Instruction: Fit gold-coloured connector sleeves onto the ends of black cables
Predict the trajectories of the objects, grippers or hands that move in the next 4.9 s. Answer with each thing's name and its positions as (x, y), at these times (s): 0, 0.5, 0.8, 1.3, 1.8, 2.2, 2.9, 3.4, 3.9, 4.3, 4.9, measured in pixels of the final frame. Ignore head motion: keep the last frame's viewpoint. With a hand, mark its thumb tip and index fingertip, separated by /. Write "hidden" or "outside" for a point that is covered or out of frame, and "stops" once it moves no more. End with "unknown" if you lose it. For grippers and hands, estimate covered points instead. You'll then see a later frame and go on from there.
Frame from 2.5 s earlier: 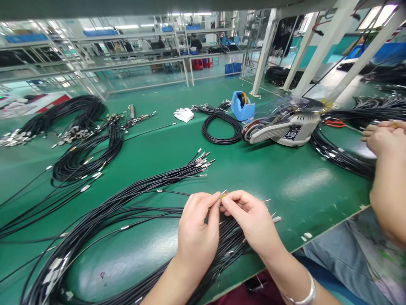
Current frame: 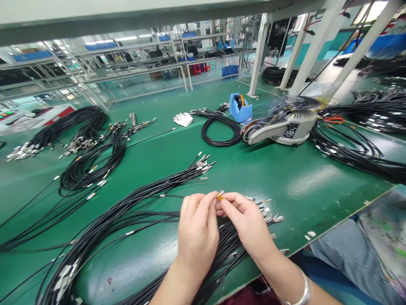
black cable with metal connector: (221, 193) (220, 190) (221, 191) (221, 191) (220, 191) (220, 191) (220, 192) (222, 203) (222, 195) (236, 202) (235, 205)
gold tape sleeve: (219, 198) (218, 194) (219, 195) (218, 194) (218, 194) (218, 194) (218, 195) (220, 207) (219, 198) (232, 204) (233, 205)
left hand: (212, 206)/(217, 195) (213, 202)/(216, 199) (214, 203)/(216, 200) (214, 204)/(217, 201) (216, 200)/(216, 202) (217, 199)/(215, 202) (217, 201)/(218, 209) (219, 211)/(220, 224) (218, 202)/(219, 207) (225, 211)/(228, 202) (228, 211)/(234, 205)
right hand: (220, 200)/(217, 202) (223, 197)/(221, 199) (222, 198)/(221, 200) (222, 197)/(220, 202) (222, 196)/(220, 201) (221, 196)/(219, 202) (221, 197)/(220, 201) (221, 210)/(219, 204) (238, 189)/(224, 188) (239, 200)/(238, 208) (238, 203)/(238, 209)

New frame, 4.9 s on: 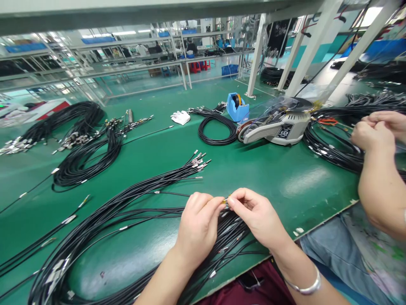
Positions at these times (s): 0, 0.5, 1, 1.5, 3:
black cable with metal connector: (226, 202) (226, 199) (225, 200) (224, 198) (219, 196)
gold tape sleeve: (224, 202) (223, 201) (222, 201) (223, 199) (217, 197)
left hand: (220, 207)/(225, 202) (221, 205)/(225, 199) (221, 205)/(224, 202) (218, 206)/(226, 198) (217, 201)/(216, 198)
right hand: (229, 200)/(229, 206) (227, 195)/(229, 203) (226, 196)/(227, 201) (225, 192)/(226, 200) (220, 191)/(222, 199)

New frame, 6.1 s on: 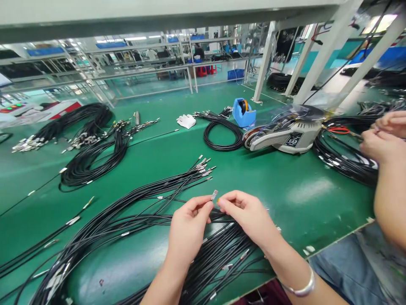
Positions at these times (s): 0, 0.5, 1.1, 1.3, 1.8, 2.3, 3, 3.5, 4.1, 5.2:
gold tape sleeve: (219, 203) (216, 202) (215, 201) (215, 201) (215, 200) (216, 199) (213, 197) (212, 197) (211, 196) (209, 199)
left hand: (214, 203)/(212, 199) (215, 205)/(215, 201) (215, 206)/(216, 201) (215, 206)/(216, 202) (214, 206)/(217, 201) (214, 203)/(213, 203) (214, 202)/(211, 203) (211, 201)/(208, 205) (209, 200)/(208, 208) (208, 204)/(209, 214)
right hand: (218, 203)/(218, 206) (217, 201)/(218, 207) (216, 200)/(217, 205) (216, 200)/(217, 206) (215, 198)/(217, 205) (219, 197)/(215, 202) (218, 198)/(216, 197) (215, 198)/(214, 201) (214, 197)/(211, 200) (211, 201)/(211, 203)

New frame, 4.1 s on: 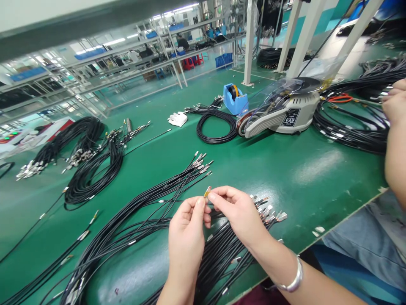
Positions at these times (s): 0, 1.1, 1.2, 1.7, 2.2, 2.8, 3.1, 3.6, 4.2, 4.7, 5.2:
gold tape sleeve: (207, 194) (204, 198) (204, 199) (204, 199) (207, 199) (206, 198) (205, 197) (205, 197) (208, 198) (213, 199) (215, 202)
left hand: (205, 199)/(207, 207) (203, 204)/(206, 214) (204, 205)/(206, 213) (203, 205)/(206, 213) (206, 201)/(206, 206) (205, 202)/(205, 204) (204, 201)/(204, 205) (204, 201)/(205, 210) (208, 202)/(208, 204) (207, 208)/(208, 204) (211, 208)/(214, 204)
right hand: (209, 195)/(207, 198) (206, 200)/(207, 202) (207, 201)/(207, 202) (207, 201)/(207, 203) (209, 203)/(212, 208) (209, 203)/(212, 206) (208, 200)/(210, 204) (208, 199)/(209, 203) (211, 202)/(214, 206) (227, 192)/(223, 186) (217, 204)/(219, 211)

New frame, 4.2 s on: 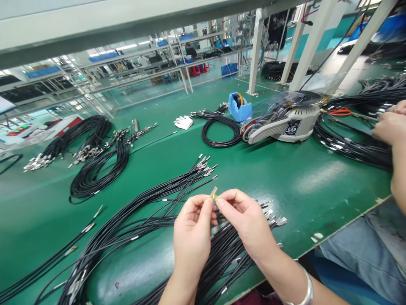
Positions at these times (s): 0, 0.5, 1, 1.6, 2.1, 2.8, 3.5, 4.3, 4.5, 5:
left hand: (213, 200)/(213, 203) (212, 206)/(213, 203) (215, 207)/(219, 203) (215, 208)/(220, 203) (216, 208)/(221, 204) (217, 210)/(222, 204) (212, 205)/(216, 203) (210, 201)/(212, 207) (209, 201)/(211, 207) (209, 200)/(213, 210)
right hand: (216, 200)/(219, 204) (231, 192)/(227, 187) (222, 202)/(223, 209) (222, 202)/(221, 205) (221, 200)/(221, 205) (218, 197)/(221, 204) (218, 199)/(219, 202) (217, 196)/(217, 202) stops

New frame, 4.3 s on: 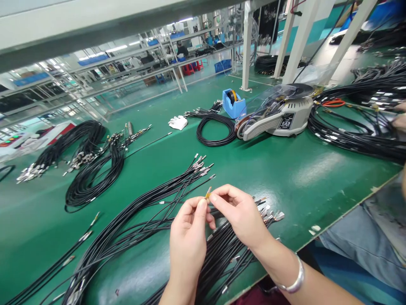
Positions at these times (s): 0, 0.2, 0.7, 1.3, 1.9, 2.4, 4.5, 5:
black cable with metal connector: (209, 191) (209, 191) (207, 191) (205, 210) (230, 200) (228, 200) hidden hidden
gold tape sleeve: (207, 195) (208, 195) (206, 196) (204, 215) (227, 202) (228, 204) hidden hidden
left hand: (205, 202)/(208, 207) (204, 202)/(207, 207) (204, 200)/(208, 211) (203, 217)/(200, 233) (221, 211)/(225, 205) (224, 208)/(229, 197) unknown
right hand: (212, 196)/(213, 203) (211, 196)/(211, 202) (209, 197)/(210, 204) (204, 216)/(204, 211) (235, 194)/(231, 199) (230, 196)/(237, 207) (307, 85)/(302, 96) (306, 93)/(302, 97)

